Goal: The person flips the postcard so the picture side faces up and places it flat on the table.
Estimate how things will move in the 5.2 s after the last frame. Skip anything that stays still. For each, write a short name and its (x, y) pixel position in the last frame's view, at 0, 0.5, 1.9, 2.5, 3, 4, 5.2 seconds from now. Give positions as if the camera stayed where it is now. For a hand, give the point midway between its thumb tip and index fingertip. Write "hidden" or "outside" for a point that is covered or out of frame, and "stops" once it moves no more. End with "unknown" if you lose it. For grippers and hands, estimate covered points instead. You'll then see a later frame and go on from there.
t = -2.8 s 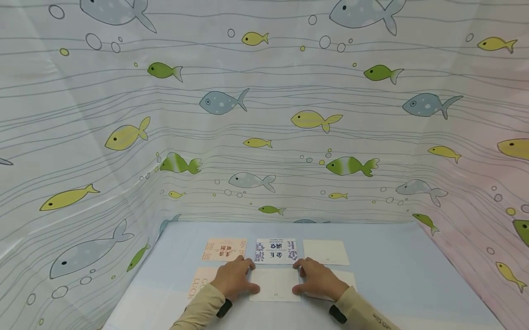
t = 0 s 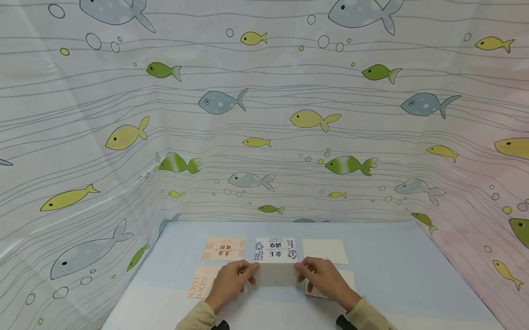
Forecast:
white postcard with large purple characters: (276, 275) (276, 279) (273, 292) (273, 287) (274, 283) (274, 282) (278, 282)
left hand: (251, 271) (252, 280) (251, 303) (251, 298) (251, 294) (251, 288) (294, 245)
right hand: (292, 272) (290, 281) (288, 307) (287, 302) (287, 298) (288, 294) (322, 255)

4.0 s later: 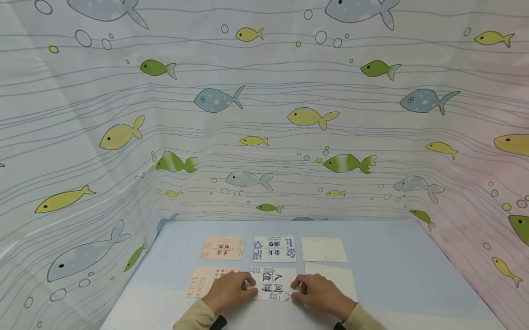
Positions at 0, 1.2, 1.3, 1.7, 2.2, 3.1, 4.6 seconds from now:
white postcard with large purple characters: (274, 283) (290, 284) stops
left hand: (251, 290) (294, 245) (297, 244) (302, 244) (303, 246) (303, 245) (305, 235)
right hand: (287, 295) (322, 255) (323, 254) (336, 248) (339, 246) (338, 249) (341, 240)

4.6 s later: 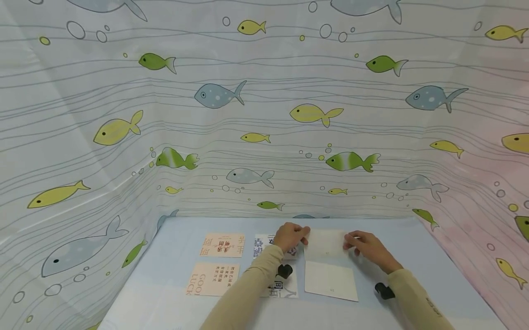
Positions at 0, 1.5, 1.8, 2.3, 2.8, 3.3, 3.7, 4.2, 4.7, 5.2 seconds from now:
white postcard with navy stripes: (326, 244) (330, 254) (331, 255) (328, 254) (327, 250) stops
left hand: (304, 234) (307, 262) (307, 265) (307, 262) (306, 259) (305, 256) (305, 256) (304, 253) (304, 260) (303, 275)
right hand: (341, 240) (343, 262) (342, 265) (341, 263) (340, 259) (339, 257) (339, 258) (340, 257) (344, 254) (345, 272)

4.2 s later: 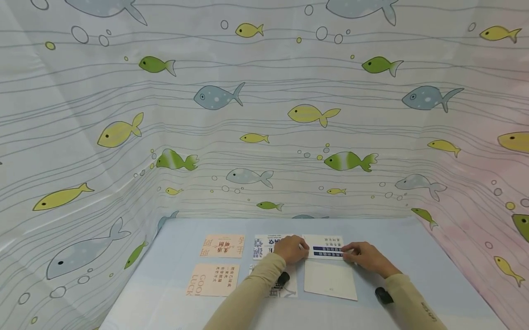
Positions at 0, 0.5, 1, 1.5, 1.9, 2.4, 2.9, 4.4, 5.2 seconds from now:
left hand: (304, 253) (303, 260) (303, 274) (304, 276) (305, 273) (306, 272) (307, 275) (313, 285) (314, 299)
right hand: (339, 256) (343, 254) (345, 272) (346, 280) (347, 279) (348, 277) (350, 280) (353, 283) (354, 299)

